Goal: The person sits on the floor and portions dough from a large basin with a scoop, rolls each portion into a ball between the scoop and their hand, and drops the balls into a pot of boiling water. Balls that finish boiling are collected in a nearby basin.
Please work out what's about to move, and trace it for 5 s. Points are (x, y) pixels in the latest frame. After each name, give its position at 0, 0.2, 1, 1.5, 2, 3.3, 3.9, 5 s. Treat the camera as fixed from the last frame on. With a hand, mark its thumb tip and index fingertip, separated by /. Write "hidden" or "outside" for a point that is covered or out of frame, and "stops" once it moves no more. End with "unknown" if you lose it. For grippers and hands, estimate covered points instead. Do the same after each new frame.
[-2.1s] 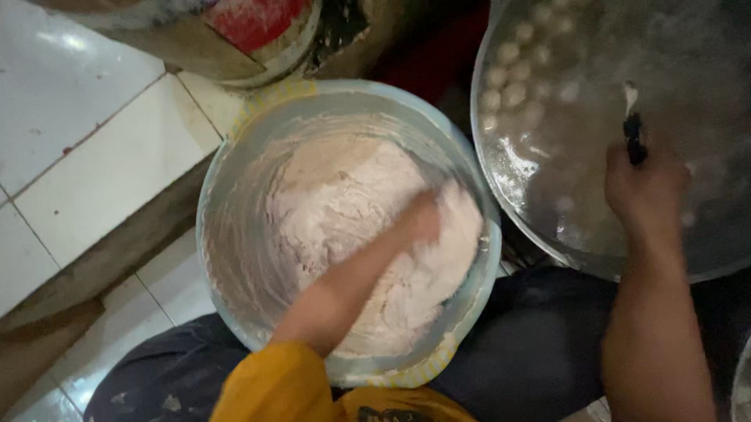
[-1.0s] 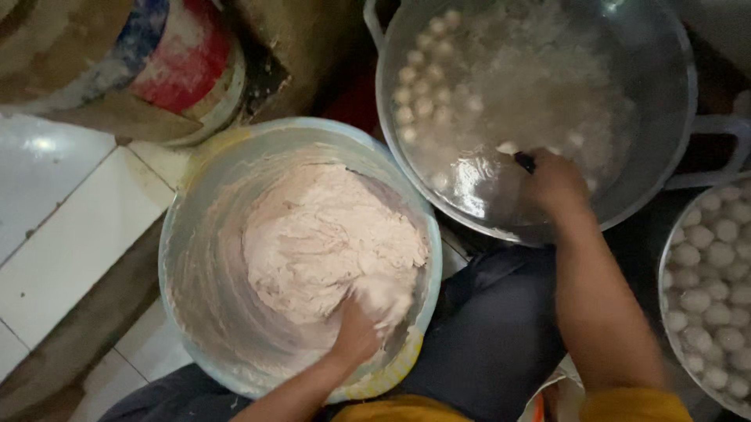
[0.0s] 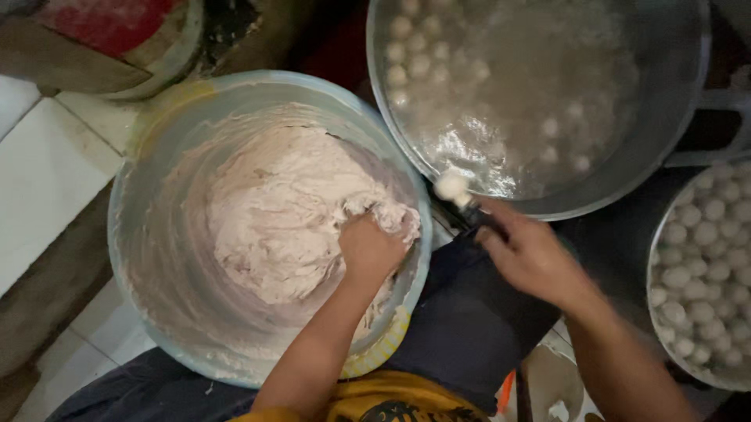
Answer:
white scoop with black handle: (461, 199) (504, 178) (500, 179) (409, 239) (421, 202) (490, 179) (446, 224) (481, 157)
left hand: (411, 217)/(387, 217) (410, 214)/(401, 208) (414, 218)/(398, 215) (405, 238)/(397, 229) (384, 226)/(371, 213) (418, 228)/(407, 225) (419, 227)/(409, 211) (389, 187)/(358, 189)
right hand: (483, 235)/(478, 201) (512, 207)/(515, 175) (515, 209)/(518, 172) (428, 264)/(417, 235) (427, 220)/(427, 190) (497, 213)/(503, 178) (472, 255)/(460, 227) (496, 188)/(491, 165)

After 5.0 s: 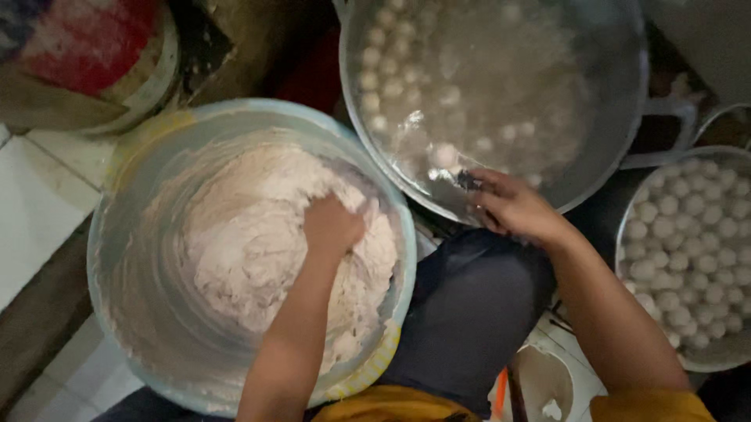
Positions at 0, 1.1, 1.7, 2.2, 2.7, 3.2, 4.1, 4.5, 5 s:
white scoop with black handle: (456, 169) (416, 233) (429, 213) (417, 254) (533, 192) (424, 149) (401, 203) (447, 177) (404, 213)
pale pink dough mass: (285, 244) (274, 238) (280, 241) (297, 237) (295, 242) (300, 233) (275, 231) stops
left hand: (371, 203)/(341, 207) (411, 228)/(398, 224) (393, 222)/(382, 217) (340, 277)/(335, 273) (223, 240)/(210, 242) (250, 153)/(228, 150) (390, 208)/(383, 205) (385, 206)/(367, 206) (400, 214)/(391, 208)
right hand: (473, 197)/(466, 176) (443, 255)/(433, 238) (455, 238)/(450, 209) (433, 273)/(426, 240) (535, 233)/(545, 190) (436, 171)/(428, 141) (423, 227)/(414, 197) (467, 206)/(460, 174) (430, 241)/(416, 209)

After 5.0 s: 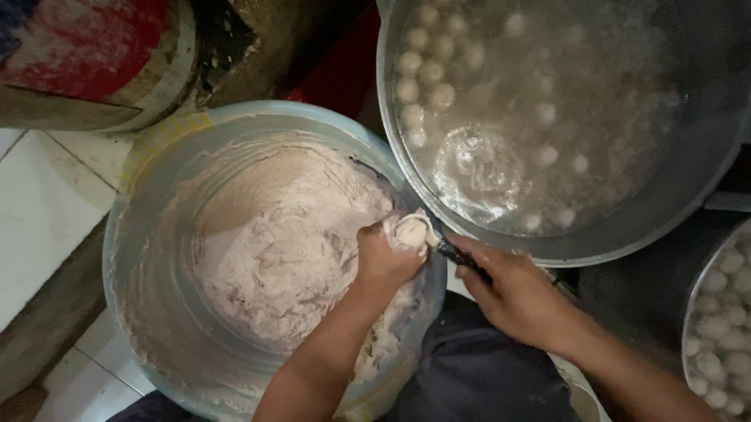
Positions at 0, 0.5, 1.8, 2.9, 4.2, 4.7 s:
white scoop with black handle: (435, 240) (513, 170) (511, 108) (456, 211) (435, 230) (514, 166)
pale pink dough mass: (296, 244) (293, 244) (297, 247) (289, 247) (293, 243) (310, 255)
left hand: (430, 235)/(421, 227) (418, 224)/(403, 230) (415, 213)/(406, 215) (414, 214)/(403, 220) (423, 227)/(415, 222) (354, 202)/(336, 205)
right hand: (463, 276)/(449, 236) (527, 202)/(525, 167) (519, 147)/(533, 123) (484, 245)/(477, 215) (458, 260)/(448, 229) (520, 200)/(525, 173)

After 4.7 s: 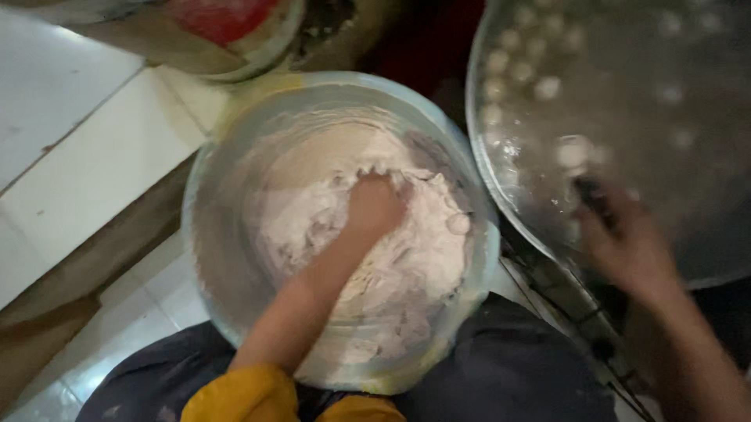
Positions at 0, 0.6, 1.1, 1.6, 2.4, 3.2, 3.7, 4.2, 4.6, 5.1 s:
white scoop with black handle: (582, 178) (644, 230) (715, 277) (592, 205) (518, 256) (602, 214) (501, 265) (592, 222) (522, 251) (544, 218)
pale pink dough mass: (358, 229) (367, 216) (364, 227) (361, 223) (356, 230) (355, 224) (354, 218) (359, 221) stops
left hand: (410, 186)/(391, 186) (300, 268)/(294, 269) (365, 278)/(373, 272) (351, 308)/(344, 304) (479, 245)/(462, 234) (473, 229)/(463, 228) (483, 251)/(477, 236) (474, 227)/(463, 222) (483, 241)/(473, 234) (458, 210)/(419, 183)
right hand: (582, 213)/(592, 188) (635, 268)/(655, 250) (688, 315)/(705, 287) (583, 241)/(590, 225) (548, 287)/(541, 259) (610, 254)/(622, 214) (515, 302)/(515, 260) (596, 262)/(612, 223) (544, 292)/(538, 257) (562, 251)/(550, 233)

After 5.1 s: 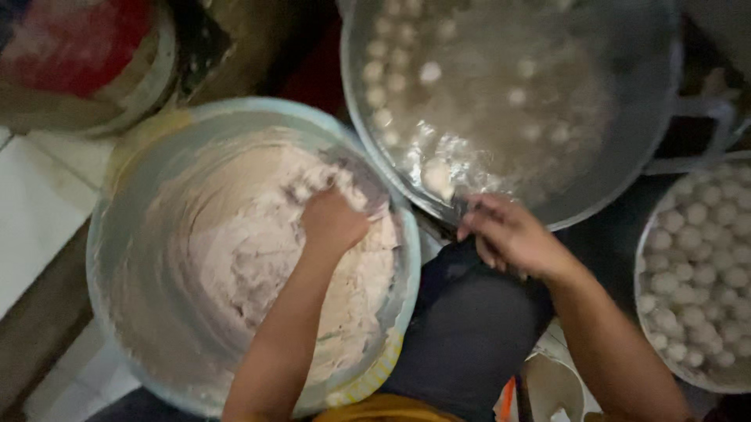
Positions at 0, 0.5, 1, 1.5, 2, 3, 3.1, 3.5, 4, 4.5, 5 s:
white scoop with black handle: (452, 193) (519, 127) (422, 231) (492, 173) (420, 236) (413, 234) (416, 222) (476, 122) (430, 207) (451, 190) (415, 221)
left hand: (383, 207)/(341, 191) (399, 221)/(388, 208) (416, 224)/(401, 216) (398, 214)/(386, 216) (415, 225)/(404, 219) (406, 225)/(395, 221) (389, 218)/(374, 214) (383, 213)/(366, 203) (403, 208)/(387, 214) (400, 214)/(386, 213) (404, 217)/(392, 214)
right hand: (473, 219)/(462, 206) (519, 160)/(530, 136) (442, 255)/(438, 225) (509, 199)/(509, 171) (441, 261)/(428, 232) (431, 264)/(419, 233) (436, 248)/(424, 221) (477, 137)/(486, 122) (461, 228)/(455, 204) (473, 218)/(465, 188) (436, 248)/(426, 215)

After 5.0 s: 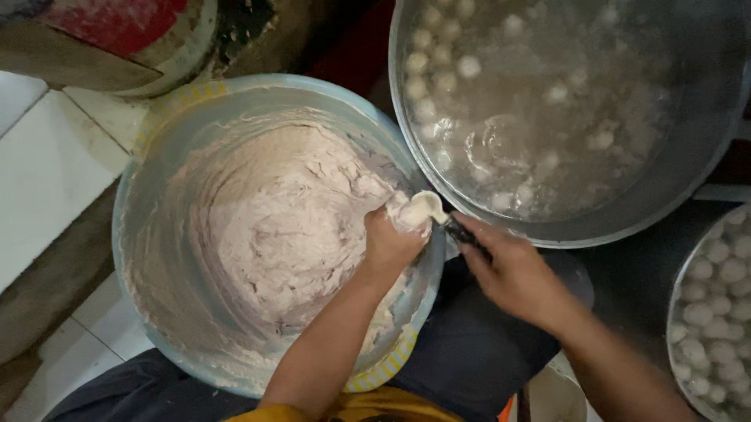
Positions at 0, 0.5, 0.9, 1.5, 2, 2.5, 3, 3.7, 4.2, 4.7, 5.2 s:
white scoop with black handle: (445, 220) (486, 128) (515, 128) (442, 222) (490, 202) (453, 192) (513, 102) (444, 231) (539, 182) (447, 227) (559, 143)
pale pink dough mass: (296, 225) (309, 234) (302, 228) (297, 227) (299, 224) (300, 232) (306, 229) (293, 226) (294, 224) (294, 227) (306, 229)
left hand: (430, 214)/(419, 210) (390, 176)/(368, 166) (407, 202)/(405, 197) (422, 220)/(410, 210) (426, 212)/(416, 216) (394, 194)/(381, 203) (398, 196)/(389, 199) (436, 224)/(426, 217) (428, 218)/(426, 214) (422, 214)/(416, 210) (397, 188)/(392, 177)
right hand: (463, 251)/(457, 215) (493, 164)/(490, 131) (515, 165)/(518, 144) (466, 252)/(455, 221) (507, 232)/(504, 199) (473, 220)/(464, 193) (524, 133)/(530, 111) (470, 257)/(458, 235) (552, 214)/(554, 183) (473, 251)/(460, 230) (563, 168)/(571, 147)

